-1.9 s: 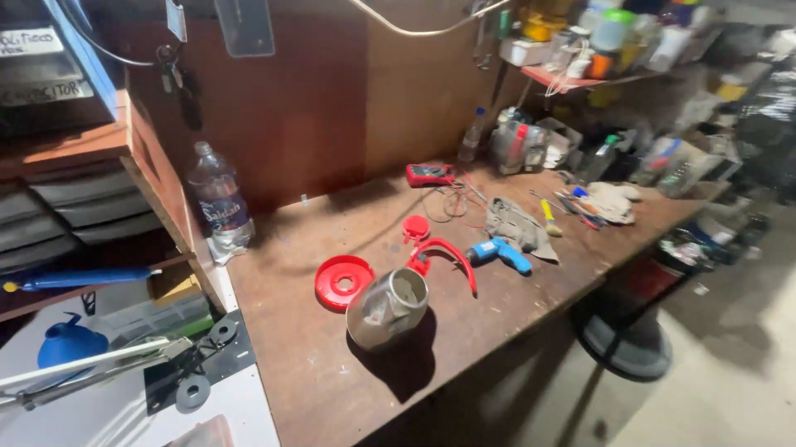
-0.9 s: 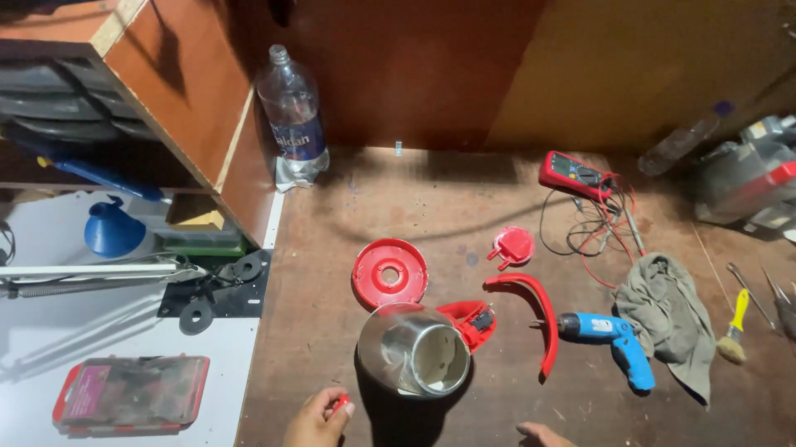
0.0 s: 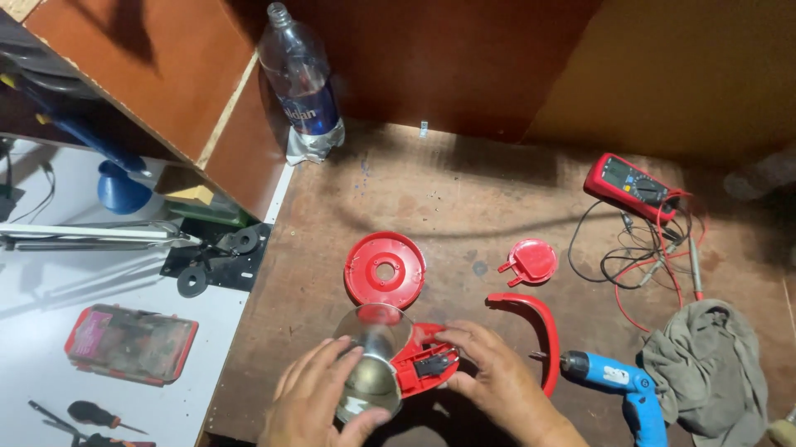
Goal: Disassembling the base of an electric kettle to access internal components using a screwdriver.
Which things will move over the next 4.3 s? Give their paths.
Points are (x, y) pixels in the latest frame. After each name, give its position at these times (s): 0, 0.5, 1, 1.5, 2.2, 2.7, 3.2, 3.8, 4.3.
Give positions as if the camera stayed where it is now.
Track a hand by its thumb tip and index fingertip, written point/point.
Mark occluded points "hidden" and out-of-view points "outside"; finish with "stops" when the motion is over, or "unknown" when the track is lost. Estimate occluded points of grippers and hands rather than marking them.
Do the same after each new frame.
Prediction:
steel kettle with red handle: (373, 360) (343, 356) (347, 390) (376, 401) (384, 401) (389, 407) (391, 410) (382, 394) (378, 377)
round red kettle base cover: (384, 271) (384, 271) (406, 276) (433, 274) (433, 274) (433, 274) (465, 306) (450, 294) (441, 303)
left hand: (385, 413)/(359, 348) (320, 382)/(301, 338) (277, 389)/(277, 375) (308, 408)/(310, 393) (310, 393)/(322, 390) (317, 389)/(333, 386) (315, 378)/(335, 377) (321, 360)/(327, 359) (351, 349)/(338, 334)
right hand: (437, 379)/(436, 338) (459, 345)/(454, 316) (437, 363)/(424, 307) (435, 386)/(421, 362) (439, 388)/(422, 360) (443, 397)/(428, 368) (444, 408)/(429, 373) (445, 384)/(430, 355) (424, 387)/(413, 365)

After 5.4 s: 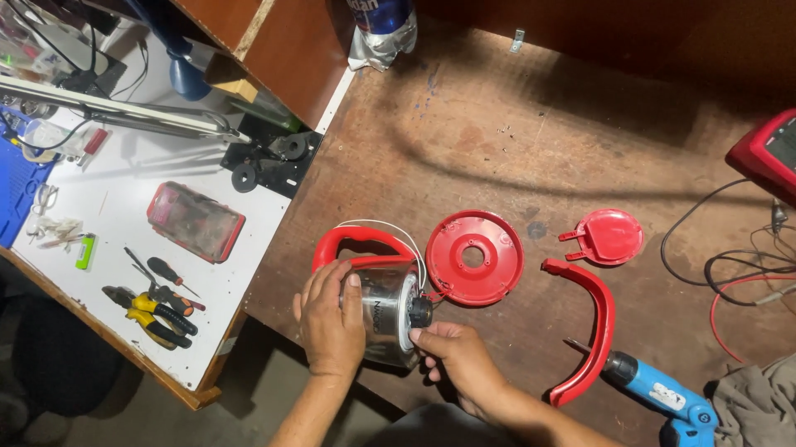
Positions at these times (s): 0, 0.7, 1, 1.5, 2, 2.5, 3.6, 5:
left hand: (352, 281)/(353, 266) (354, 294)/(350, 275) (355, 296)/(350, 276) stops

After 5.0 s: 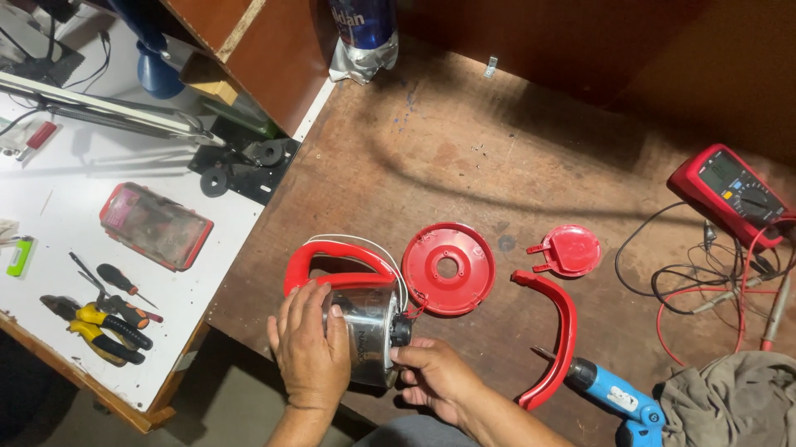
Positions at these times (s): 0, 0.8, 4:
steel kettle with red handle: (361, 333) (360, 330) (369, 245)
left hand: (335, 311)/(329, 288) (335, 310)/(330, 286) (104, 231)/(115, 221)
right hand: (388, 354)/(394, 354) (476, 309)/(473, 327) (192, 259)/(194, 224)

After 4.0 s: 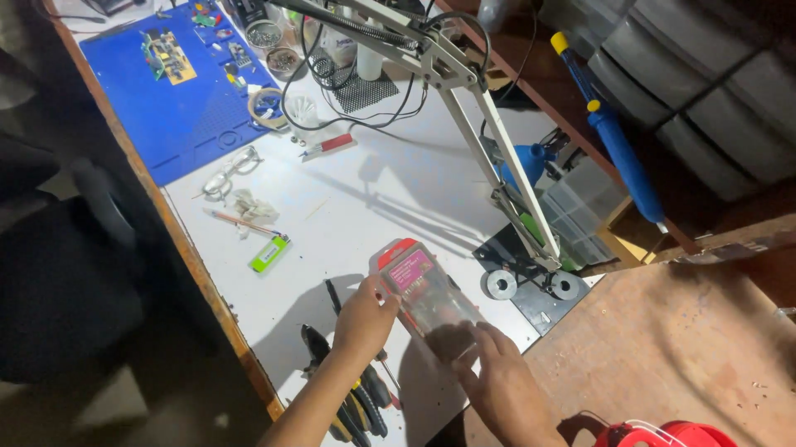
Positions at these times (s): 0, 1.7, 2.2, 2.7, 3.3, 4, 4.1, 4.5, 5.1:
red screwdriver set case with clear lid: (429, 302) hidden (448, 266) stops
black bit case with translucent lid: hidden outside outside outside (447, 356) (437, 374) (433, 369) (420, 346) (413, 347)
right hand: (460, 367)/(470, 326) outside outside outside (471, 356)/(456, 342) (461, 364)/(455, 354) (456, 363)/(451, 350) (449, 360)/(441, 346) (442, 369)/(439, 356)

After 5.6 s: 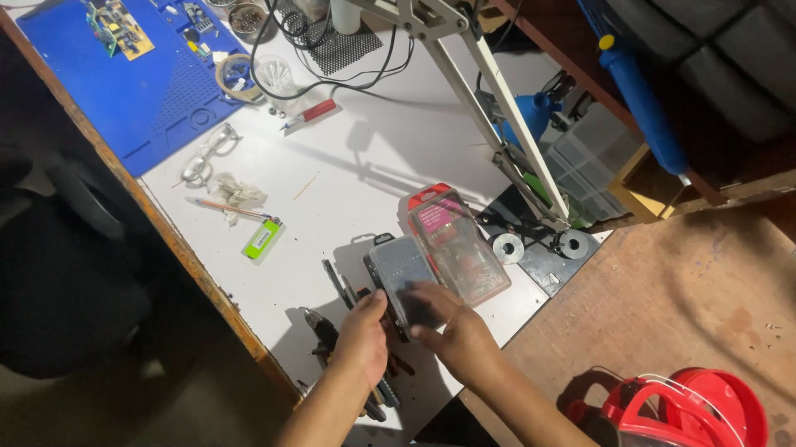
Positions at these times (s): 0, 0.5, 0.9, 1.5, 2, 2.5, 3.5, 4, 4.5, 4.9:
black bit case with translucent lid: (405, 286) (398, 286) (394, 281) (396, 279) (397, 269) (369, 238) (375, 240) stops
left hand: (383, 296)/(385, 294) (382, 297)/(360, 271) (388, 307)/(355, 273) (391, 354)/(390, 266) (397, 314)/(350, 256) (296, 228)/(296, 201) (358, 294)/(338, 262) (357, 282)/(353, 266) (369, 269)/(377, 276) (372, 259)/(372, 268)
right hand: (411, 334)/(409, 295) (421, 292)/(415, 283) (412, 280)/(419, 285) (409, 274)/(418, 277) (430, 258)/(435, 253) (488, 234)/(487, 226) (450, 282)/(463, 264) (454, 330)/(472, 292) (515, 380)/(527, 344) (529, 409)/(541, 372)

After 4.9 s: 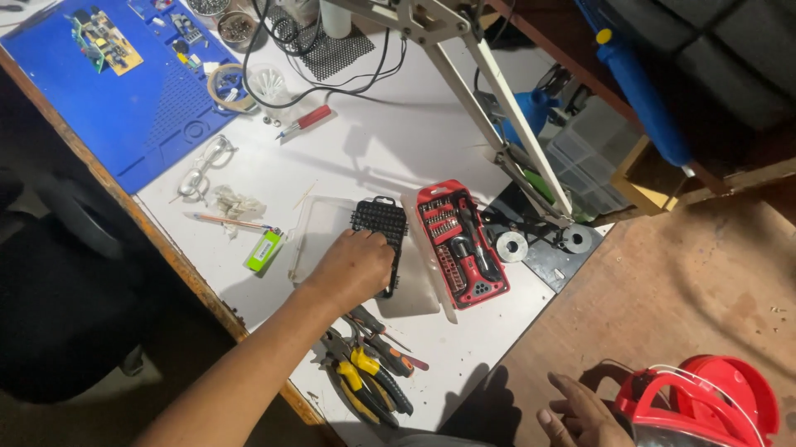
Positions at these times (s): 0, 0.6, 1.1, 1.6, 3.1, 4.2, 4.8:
red and black precision screwdriver: (476, 237) (476, 237) (476, 237) hidden (466, 214) (631, 334) outside
small metal socket bit: hidden hidden (389, 273) (471, 397) hidden hidden outside
left hand: (372, 267)/(373, 276) (369, 263)/(370, 268) (387, 284)/(381, 282) (468, 403)/(482, 393) (474, 361)/(473, 288) (504, 363)/(509, 318) outside
right hand: (537, 409)/(548, 371) (427, 404)/(424, 365) (414, 378)/(414, 327) outside (466, 237)/(479, 235) (622, 340)/(634, 351) outside

